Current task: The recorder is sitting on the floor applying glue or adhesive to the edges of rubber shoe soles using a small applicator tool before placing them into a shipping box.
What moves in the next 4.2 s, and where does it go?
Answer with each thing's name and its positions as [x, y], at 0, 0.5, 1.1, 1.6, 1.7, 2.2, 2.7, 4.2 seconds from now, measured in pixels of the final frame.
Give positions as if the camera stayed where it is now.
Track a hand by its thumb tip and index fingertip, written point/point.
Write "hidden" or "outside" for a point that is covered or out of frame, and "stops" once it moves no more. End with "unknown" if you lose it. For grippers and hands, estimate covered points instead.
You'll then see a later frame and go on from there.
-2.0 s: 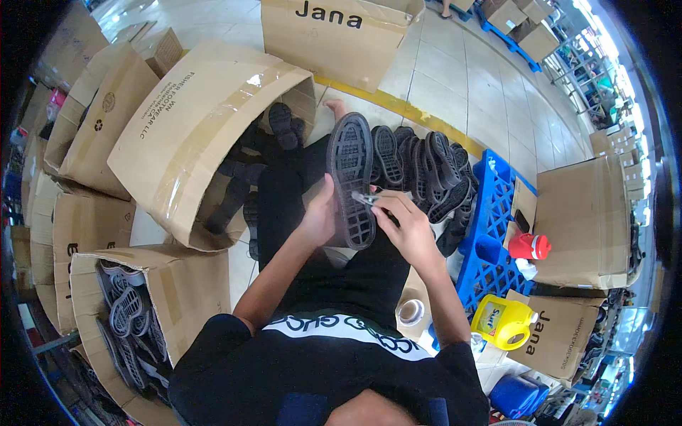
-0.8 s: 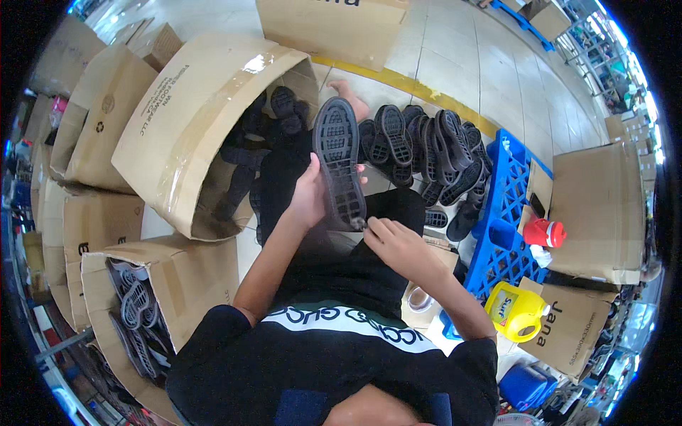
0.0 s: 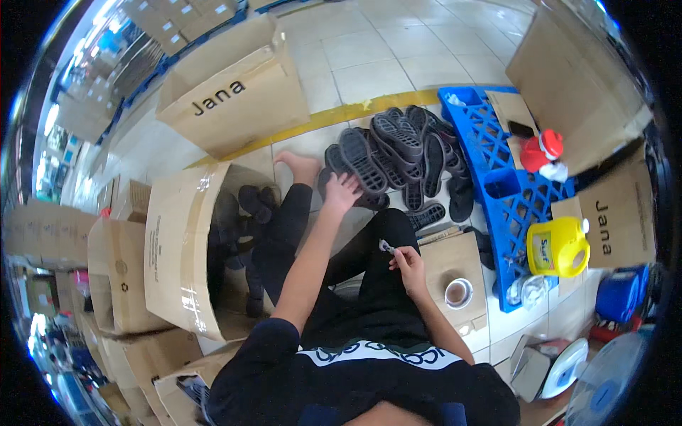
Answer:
small metal glue applicator with swab tip: [388, 248] [394, 240] [391, 241] [396, 241] [400, 239] [466, 295] [459, 289] [474, 301]
black rubber shoe sole: hidden hidden hidden [255, 292] [252, 291] [268, 273] [356, 252] hidden
left hand: [332, 172]/[348, 172] [253, 261]/[258, 250] [257, 271]/[260, 264] [254, 241]/[255, 235] [245, 293]/[251, 286] [246, 293]/[281, 278] [343, 255]/[364, 249] unknown
right hand: [397, 251]/[393, 252] [406, 243]/[401, 244] [404, 244]/[399, 245] [404, 245]/[398, 245] [414, 243]/[408, 244] [470, 295]/[469, 295] [460, 290]/[462, 290] [478, 302]/[479, 305]

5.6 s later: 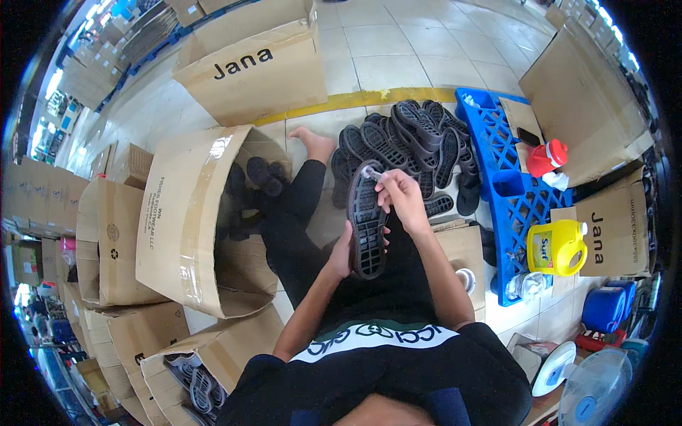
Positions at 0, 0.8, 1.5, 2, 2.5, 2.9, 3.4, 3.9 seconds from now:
small metal glue applicator with swab tip: [373, 174] [362, 223] [356, 155] [356, 207] [351, 235] [329, 200] [356, 233] [362, 244]
black rubber shoe sole: [368, 219] [352, 199] [376, 197] [372, 184] [363, 179] [366, 183] [350, 186] [339, 202]
left hand: [344, 218]/[380, 220] [318, 203]/[354, 194] [328, 205]/[362, 200] [320, 198]/[351, 190] [307, 192]/[338, 181] [314, 196]/[340, 188] [304, 194]/[336, 183] [311, 200]/[340, 192]
right hand: [387, 176]/[380, 181] [378, 225]/[378, 221] [367, 167]/[367, 160] [371, 213]/[372, 209] [367, 238]/[365, 232] [346, 208]/[342, 200] [377, 236]/[370, 229] [383, 252]/[375, 244]

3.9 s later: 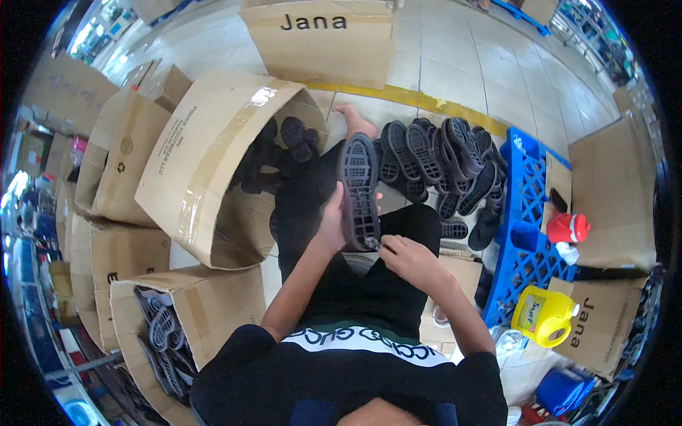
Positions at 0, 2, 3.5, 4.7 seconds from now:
small metal glue applicator with swab tip: [375, 244] [417, 230] [454, 316] [447, 332]
black rubber shoe sole: [360, 192] [429, 147] stops
black rubber shoe sole: hidden hidden [362, 263] [377, 241]
left hand: [340, 182]/[371, 185] [286, 189]/[278, 185] [372, 211]/[378, 211] [371, 222]/[390, 225]
right hand: [391, 259]/[387, 248] [428, 238]/[426, 237] [460, 320]/[457, 319] [451, 333]/[449, 336]

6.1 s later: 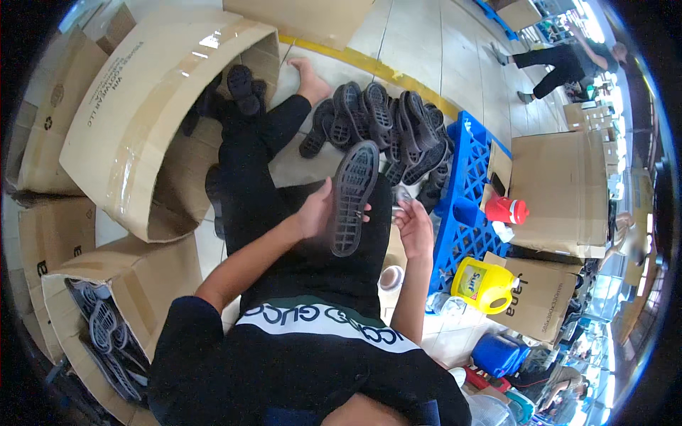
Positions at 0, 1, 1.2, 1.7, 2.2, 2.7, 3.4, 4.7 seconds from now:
small metal glue applicator with swab tip: [403, 198] [358, 155] [342, 183] [352, 222] [362, 131] [362, 155] [344, 221] [344, 221]
black rubber shoe sole: [353, 198] [354, 198] [353, 193] [345, 183] [354, 185] [351, 180] [339, 171] [328, 173]
left hand: [329, 173]/[365, 189] [324, 174]/[359, 188] [321, 173]/[351, 184] [314, 164]/[351, 171] [322, 167]/[357, 175] [319, 163]/[353, 170] [305, 156]/[341, 158] [307, 156]/[342, 160]
right hand: [417, 203]/[409, 201] [371, 153]/[368, 156] [352, 184]/[353, 185] [363, 224]/[365, 221] [374, 141]/[375, 134] [368, 161]/[375, 159] [354, 228]/[357, 223] [360, 236]/[355, 227]

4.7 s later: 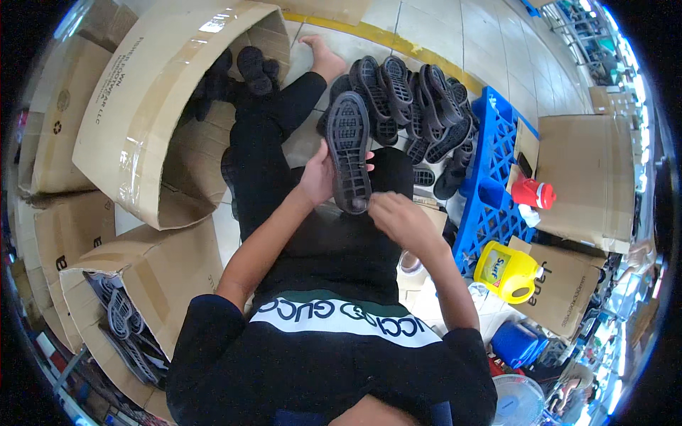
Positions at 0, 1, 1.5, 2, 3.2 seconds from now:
small metal glue applicator with swab tip: [362, 203] [353, 200] [407, 185] [403, 187] [410, 189]
black rubber shoe sole: [350, 152] [341, 155] [320, 162] [398, 91] [398, 91]
left hand: [323, 136]/[361, 139] [321, 140]/[358, 146] [319, 145]/[342, 157] [375, 73]/[381, 89] [327, 40]/[344, 51]
right hand: [379, 220]/[374, 210] [367, 218]/[364, 209] [415, 194]/[410, 193] [409, 196]/[405, 194] [420, 200]/[417, 195]

